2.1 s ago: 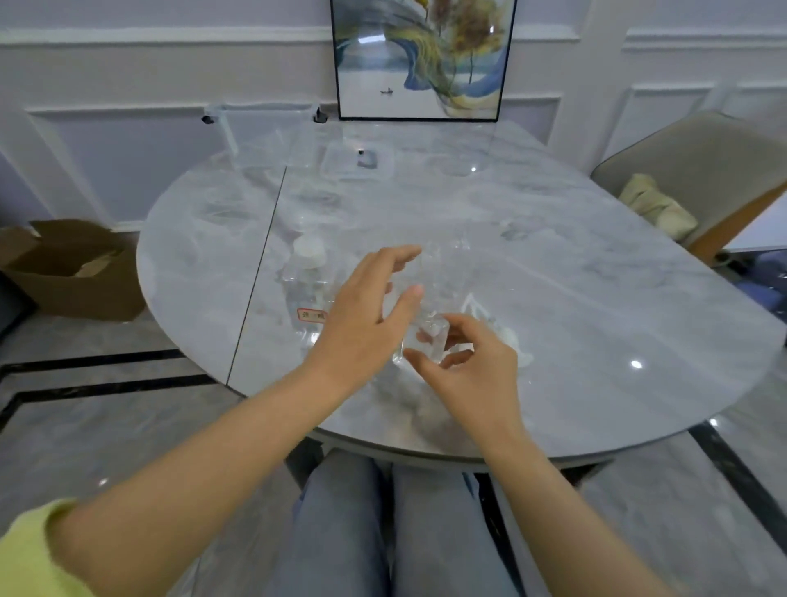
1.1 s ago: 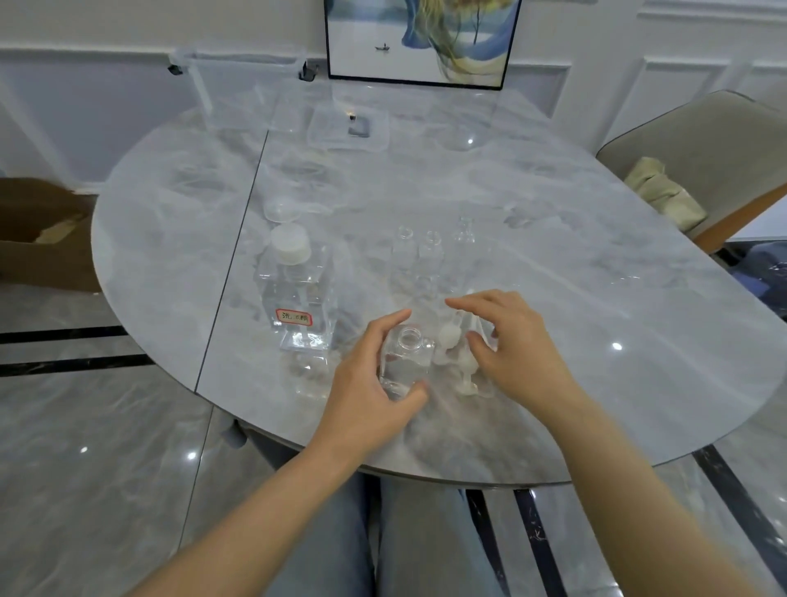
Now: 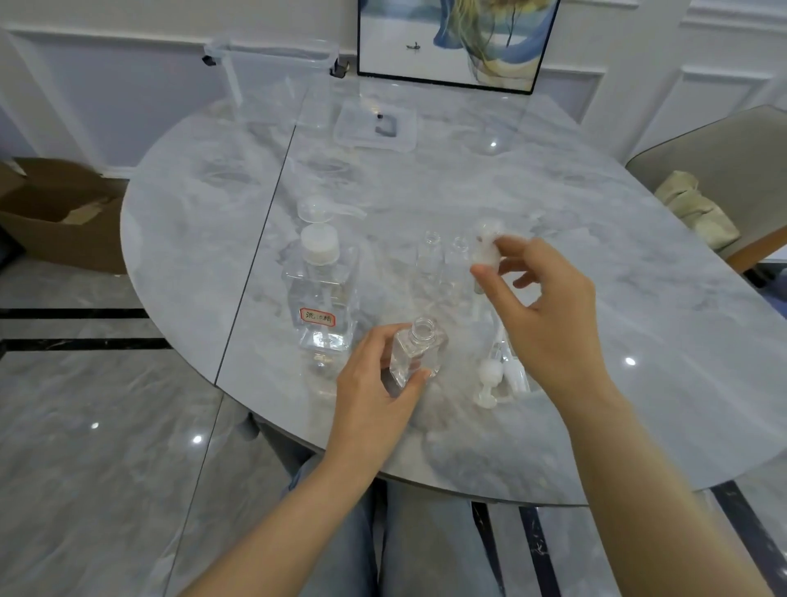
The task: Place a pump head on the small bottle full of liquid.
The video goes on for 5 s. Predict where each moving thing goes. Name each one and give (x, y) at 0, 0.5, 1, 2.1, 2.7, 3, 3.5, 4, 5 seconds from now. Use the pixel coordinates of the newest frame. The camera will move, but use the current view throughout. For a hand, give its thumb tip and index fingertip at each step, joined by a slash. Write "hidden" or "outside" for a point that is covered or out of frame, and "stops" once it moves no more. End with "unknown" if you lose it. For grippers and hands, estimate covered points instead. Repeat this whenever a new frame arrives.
white pump head with tube: (487, 255) (473, 256) (468, 261) (425, 317) (427, 318) (430, 325) (430, 320) stops
right hand: (478, 267)/(486, 244) (466, 261)/(474, 240) (460, 274)/(474, 251) (408, 334)/(429, 318) (451, 341)/(480, 283) (451, 360)/(463, 290) (408, 338)/(435, 318) (397, 336)/(415, 313) (411, 337)/(417, 311)

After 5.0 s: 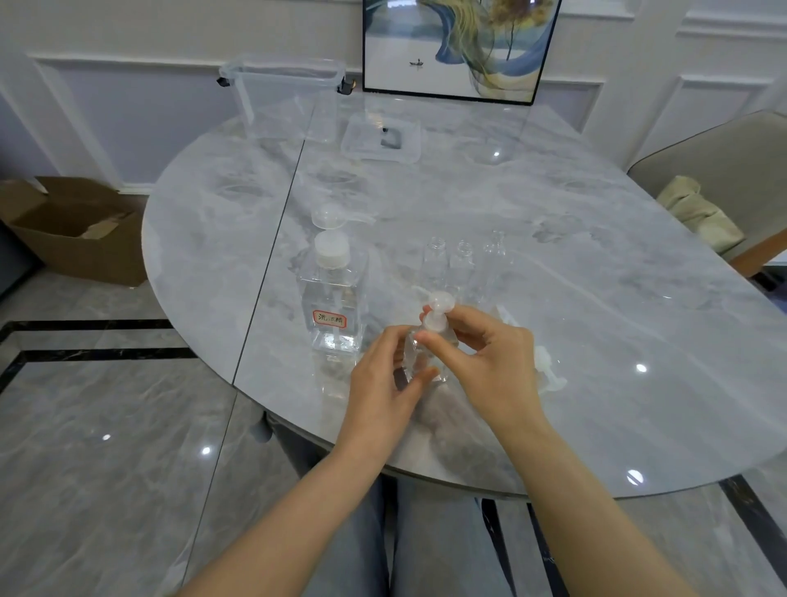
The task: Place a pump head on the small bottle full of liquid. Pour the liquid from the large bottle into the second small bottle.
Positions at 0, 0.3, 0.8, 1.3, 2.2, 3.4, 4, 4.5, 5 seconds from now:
small clear plastic bottle: (427, 351) (430, 347) (474, 323) (548, 283) (542, 277) stops
white pump head with tube: (435, 318) (435, 314) (497, 280) (566, 244) (556, 241) stops
small clear plastic bottle: (493, 261) (493, 261) (493, 261) (493, 261) (493, 261) (496, 250) (396, 277) (385, 257) (380, 254)
left hand: (436, 366)/(426, 338) (441, 362)/(428, 333) (445, 353)/(442, 319) (483, 325)/(495, 305) (462, 322)/(474, 308) (449, 216)/(468, 191) (321, 179)/(339, 184) (345, 172)/(358, 195) (372, 158)/(375, 208)
right hand: (419, 336)/(425, 311) (416, 356)/(428, 305) (463, 313)/(485, 292) (537, 267)/(564, 267) (542, 265)/(567, 241) (473, 254)/(509, 226) (375, 283)/(385, 247) (365, 255)/(376, 214) (373, 263)/(383, 218)

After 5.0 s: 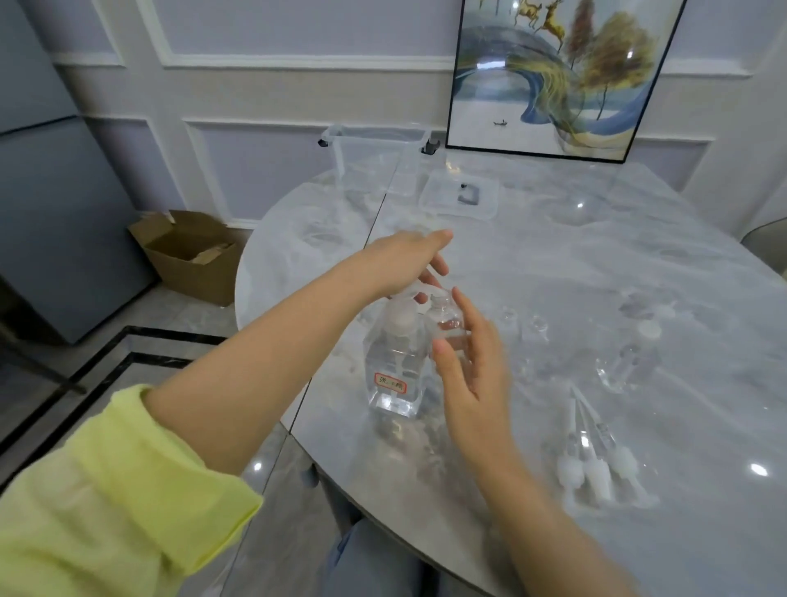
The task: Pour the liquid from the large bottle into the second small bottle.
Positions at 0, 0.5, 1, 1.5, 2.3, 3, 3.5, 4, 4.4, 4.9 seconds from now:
small clear plastic bottle: (448, 326) (451, 330) (447, 332) (448, 332) (448, 342) stops
left hand: (449, 230)/(447, 275) (466, 228)/(458, 278) (451, 232)/(453, 274) (457, 231)/(454, 273) (463, 239)/(457, 282) (464, 235)/(457, 282) (478, 230)/(463, 287) stops
right hand: (439, 335)/(454, 291) (441, 346)/(453, 300) (434, 356)/(453, 315) stops

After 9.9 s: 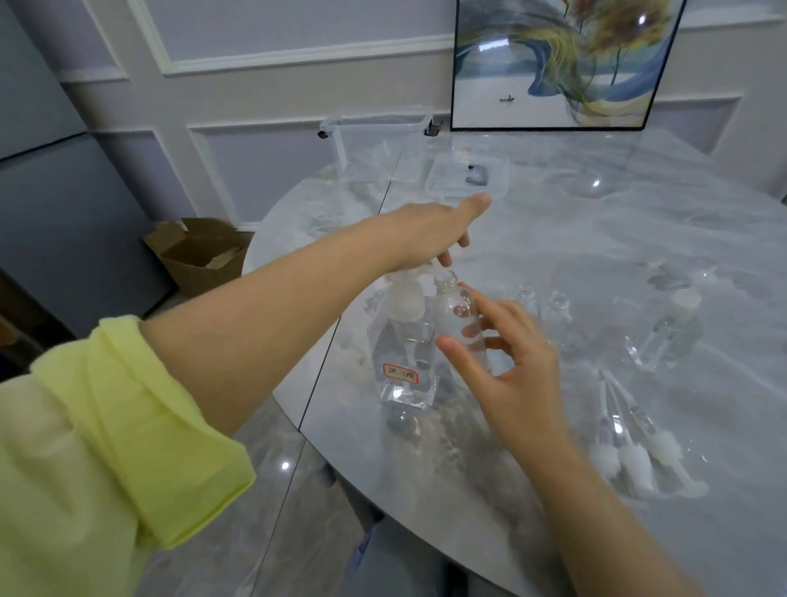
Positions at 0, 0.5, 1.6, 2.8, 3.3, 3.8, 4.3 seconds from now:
left hand: (486, 194)/(468, 252) (491, 196)/(471, 256) (449, 187)/(445, 225) (461, 193)/(451, 223) (468, 193)/(454, 219) (474, 190)/(461, 226) (474, 196)/(461, 238)

